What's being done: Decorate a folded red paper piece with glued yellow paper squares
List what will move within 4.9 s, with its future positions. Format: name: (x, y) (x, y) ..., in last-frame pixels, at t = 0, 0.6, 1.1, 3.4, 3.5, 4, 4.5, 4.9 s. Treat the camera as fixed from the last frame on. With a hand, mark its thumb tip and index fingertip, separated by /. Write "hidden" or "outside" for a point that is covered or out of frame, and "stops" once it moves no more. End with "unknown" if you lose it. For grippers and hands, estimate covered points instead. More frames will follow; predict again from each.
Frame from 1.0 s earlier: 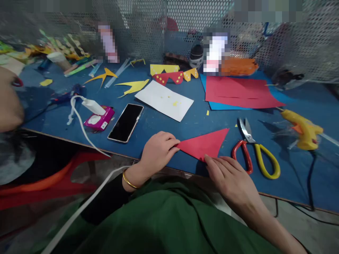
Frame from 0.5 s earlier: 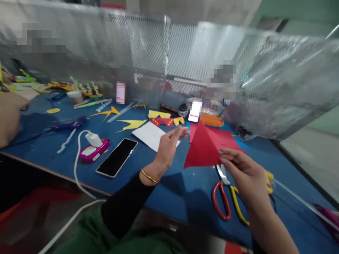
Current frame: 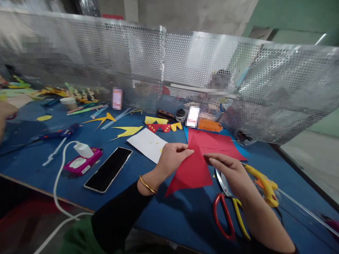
folded red paper piece: (192, 169) (197, 186) (197, 183) (193, 155) (192, 157) (188, 162) stops
left hand: (195, 151)/(195, 154) (204, 170)/(199, 177) (202, 167)/(194, 175) unknown
right hand: (208, 159)/(204, 156) (204, 153)/(205, 159) (205, 154)/(205, 159) (201, 162)/(200, 160) (200, 163)/(198, 161) (202, 160)/(202, 165) (208, 155)/(205, 163) (205, 157)/(203, 161)

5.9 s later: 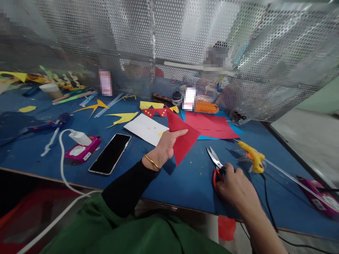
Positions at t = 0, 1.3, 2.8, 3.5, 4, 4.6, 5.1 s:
folded red paper piece: (182, 138) (173, 131) (174, 130) (174, 131) (174, 132) (174, 133) (177, 136)
scissors with red and yellow handles: (219, 169) (209, 145) (210, 146) (209, 146) (208, 147) stops
left hand: (190, 129)/(187, 128) (180, 126)/(177, 125) (183, 127)/(179, 126) (183, 128)/(179, 126) (184, 128)/(179, 127) (183, 127)/(178, 126) (185, 131)/(182, 130)
right hand: (223, 178)/(226, 167) (203, 157)/(202, 142) (203, 157)/(202, 142) (203, 158)/(200, 143) (204, 157)/(200, 145) (203, 157)/(200, 145) (200, 159)/(198, 146)

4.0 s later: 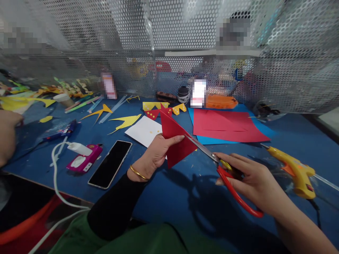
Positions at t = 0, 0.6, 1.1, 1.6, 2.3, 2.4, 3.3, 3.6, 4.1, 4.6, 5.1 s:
folded red paper piece: (176, 141) (176, 142) (180, 145) (180, 146) (184, 150) (184, 150) (183, 152) (186, 155) (188, 156) (189, 159) (191, 161)
scissors with red and yellow handles: (221, 164) (221, 165) (219, 165) (218, 166) stops
left hand: (187, 136)/(183, 133) (186, 135)/(182, 133) (190, 140)/(186, 138) (189, 141)/(186, 137) (193, 146)/(190, 142) (193, 146)/(190, 142) (181, 132)/(182, 131) (185, 135)/(184, 135) (188, 137)/(187, 137) (190, 141)/(189, 140) (192, 142)/(191, 142)
right hand: (216, 175)/(212, 155) (214, 176)/(211, 157) (211, 177)/(208, 157) (211, 175)/(207, 158) (208, 175)/(206, 158) (209, 174)/(206, 157) (207, 172)/(208, 158) (206, 173)/(208, 158) (207, 171)/(206, 159) (206, 173)/(207, 157) (212, 168)/(206, 158)

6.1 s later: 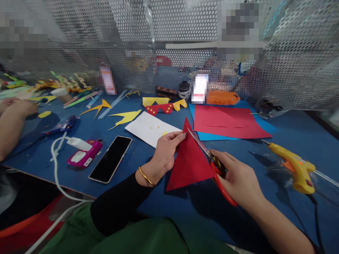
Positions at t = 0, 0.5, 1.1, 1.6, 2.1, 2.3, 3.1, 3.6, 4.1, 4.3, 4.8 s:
folded red paper piece: (189, 162) (189, 162) (190, 163) (192, 165) (192, 165) (191, 166) (192, 170) (191, 170) (159, 145) (159, 144) (165, 144)
scissors with red and yellow handles: (213, 161) (212, 162) (212, 162) (213, 162) (215, 162) (215, 162) (216, 163) (217, 164) (219, 156) (207, 171) (206, 180)
left hand: (187, 133)/(186, 133) (188, 134)/(186, 133) (190, 135)/(187, 136) (194, 138)/(191, 139) (193, 137)/(189, 138) (191, 136)/(187, 136) (195, 142)/(192, 141) (195, 142)/(193, 141) (169, 120)/(168, 121) (163, 119)/(162, 115) (170, 124)/(168, 121)
right hand: (212, 166)/(207, 154) (211, 165)/(203, 155) (209, 168)/(203, 155) (209, 165)/(202, 156) (207, 166)/(204, 155) (206, 167)/(202, 158) (205, 166)/(202, 160) (206, 164)/(204, 161) (213, 160)/(217, 150) (209, 176)/(205, 164) (207, 161)/(205, 157)

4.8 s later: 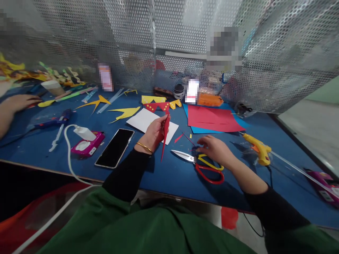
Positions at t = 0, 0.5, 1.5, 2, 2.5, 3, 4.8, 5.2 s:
folded red paper piece: (166, 134) (167, 134) (168, 134) (167, 133) (168, 134) (168, 134) (172, 139) (181, 142)
left hand: (170, 117)/(169, 114) (172, 117)/(172, 113) (172, 117)/(174, 113) (172, 116)/(173, 113) (172, 118)/(173, 113) (171, 117)/(173, 114) (177, 122)/(176, 122) (180, 121)/(178, 122)
right hand: (199, 148)/(198, 146) (206, 144)/(203, 146) (195, 135)/(192, 136) (188, 134)/(186, 137) (190, 140)/(188, 141) (189, 142)/(188, 145) (247, 90)/(249, 90) (213, 106)/(210, 116)

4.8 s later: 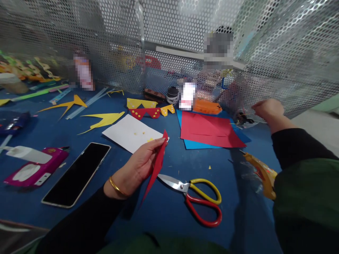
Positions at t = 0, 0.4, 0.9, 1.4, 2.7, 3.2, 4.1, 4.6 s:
folded red paper piece: (157, 164) (169, 170) (181, 163) (184, 150) (199, 162) (200, 163) (167, 126) (162, 126)
left hand: (166, 139)/(165, 140) (169, 141)/(166, 143) (182, 149)/(180, 154) (178, 147)/(176, 143) (184, 146)/(171, 168) (189, 171)/(186, 169) (170, 139)/(165, 147) (169, 138)/(163, 149)
right hand: (250, 100)/(251, 100) (213, 126)/(208, 136) (190, 156)/(193, 164) (192, 156)/(198, 165) (212, 145)/(208, 146) (205, 153)/(212, 162) (208, 176)/(210, 174) (212, 205)/(196, 181)

